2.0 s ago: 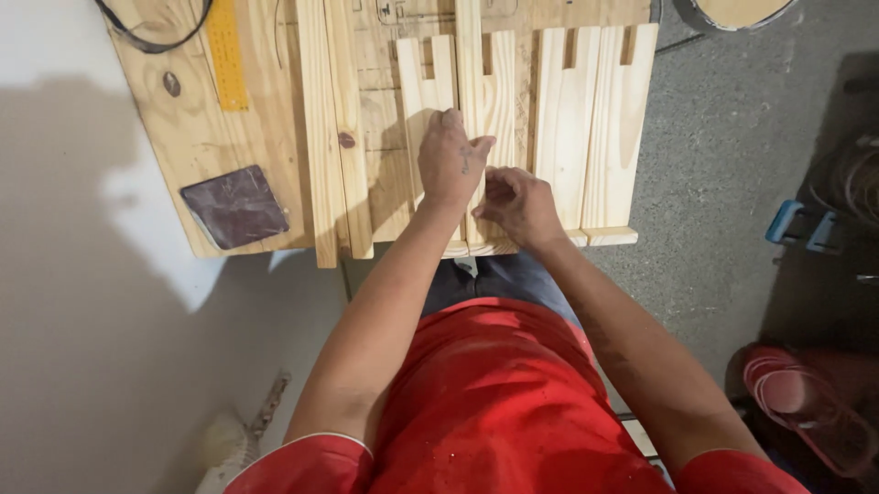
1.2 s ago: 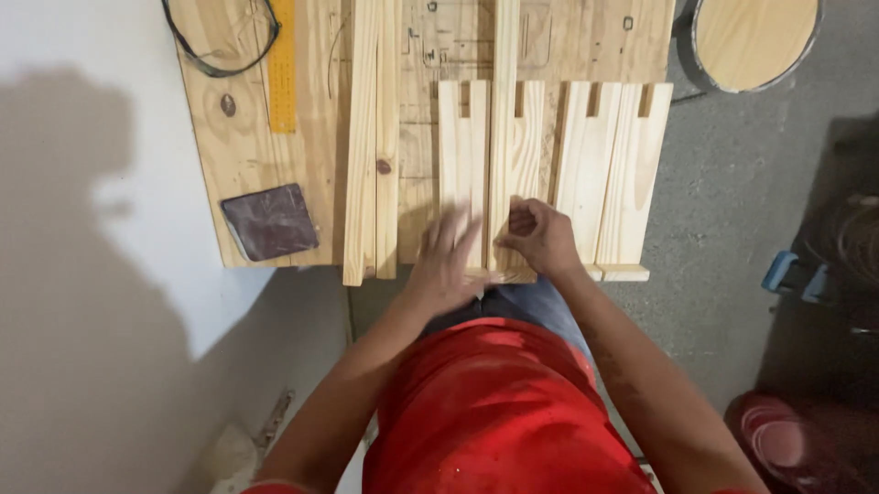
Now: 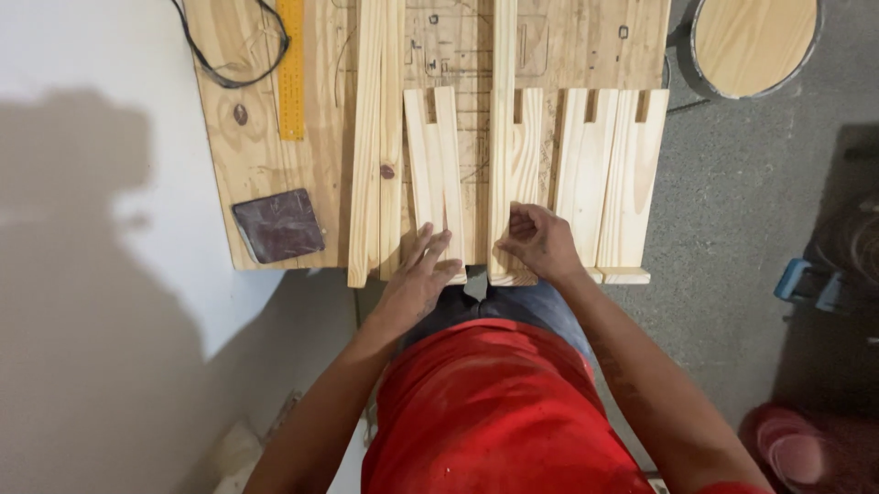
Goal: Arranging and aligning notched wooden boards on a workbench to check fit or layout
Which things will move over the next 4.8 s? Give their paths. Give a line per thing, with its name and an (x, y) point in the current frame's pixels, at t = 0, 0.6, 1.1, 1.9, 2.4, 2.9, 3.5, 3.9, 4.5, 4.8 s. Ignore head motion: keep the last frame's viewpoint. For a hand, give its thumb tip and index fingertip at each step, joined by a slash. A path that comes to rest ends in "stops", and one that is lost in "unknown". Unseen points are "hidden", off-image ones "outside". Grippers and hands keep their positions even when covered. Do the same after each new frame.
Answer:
long pine slat: (367, 121) (368, 121) (372, 110) (375, 84) (342, 66) (319, 54) stops
pair of long pine slats: (391, 121) (391, 121) (391, 121) (391, 121) (391, 121) (383, 68) (394, 59) (385, 54) (383, 41) (399, 21)
left hand: (448, 280)/(457, 268) (395, 218)/(353, 188) (376, 201)/(348, 182) (373, 205)/(351, 187) (329, 183)/(306, 155) (408, 112)/(379, 80) (420, 80)/(388, 28) (413, 68)/(390, 19) (412, 58)/(409, 14) (440, 33)/outside

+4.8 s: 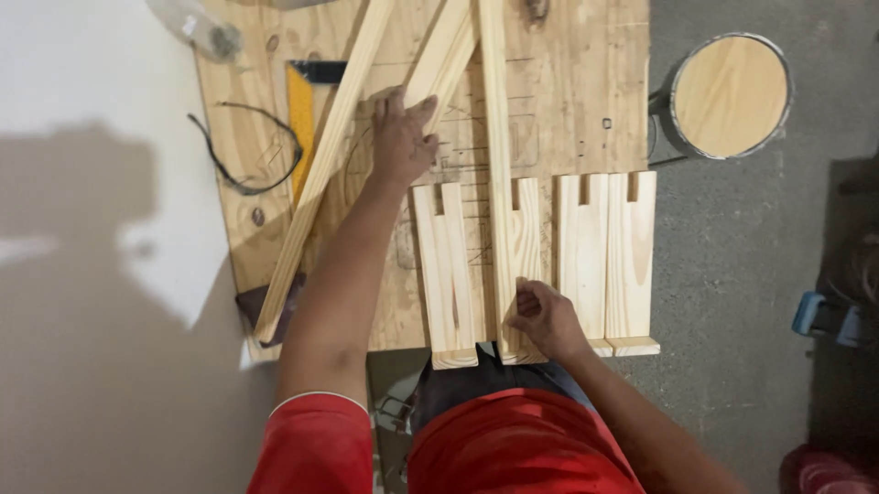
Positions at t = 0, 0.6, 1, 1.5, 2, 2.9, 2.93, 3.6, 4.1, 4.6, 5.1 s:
long pine slat: (323, 165) (323, 165) (320, 165) (392, 201) (446, 199) (447, 193) (445, 193) (416, 201) (436, 195) (436, 197) (440, 206)
pair of long pine slats: (397, 144) (391, 137) (373, 182) stops
left hand: (436, 135)/(434, 97) (409, 172)/(390, 134) (321, 200)/(296, 178) (408, 236)/(384, 214) (459, 191)/(422, 168) (464, 233)/(430, 191) (464, 233)/(428, 189) (415, 226)/(421, 193) (463, 216)/(409, 184) (458, 223)/(432, 188) (466, 226)/(433, 191)
right hand: (510, 320)/(517, 286) (508, 323)/(515, 290) (508, 325)/(516, 293) (507, 323)/(514, 288) (483, 365)/(482, 335) (464, 366)/(462, 360) (463, 367)/(461, 360) (450, 373)/(452, 355) (452, 358)/(454, 326) (475, 373)/(449, 340) (454, 369)/(457, 338)

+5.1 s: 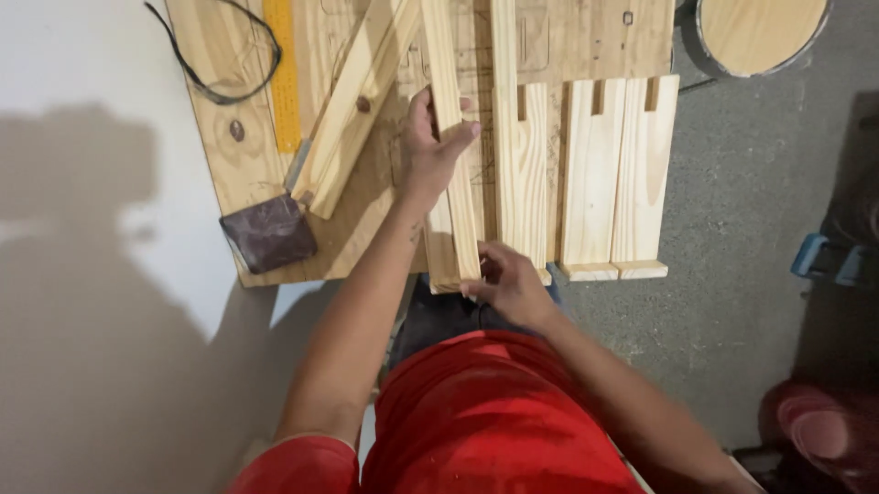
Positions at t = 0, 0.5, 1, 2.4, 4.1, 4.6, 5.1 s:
long pine slat: (446, 103) (448, 104) (457, 109) (452, 87) hidden (434, 88) (434, 88)
left hand: (476, 122)/(439, 85) (466, 131)/(430, 88) (474, 141)/(445, 91) (475, 137)/(468, 106) unknown
right hand: (461, 285)/(463, 254) (476, 268)/(479, 261) (482, 262)/(477, 254) (475, 276)/(483, 254) (826, 319)/(817, 319) unknown

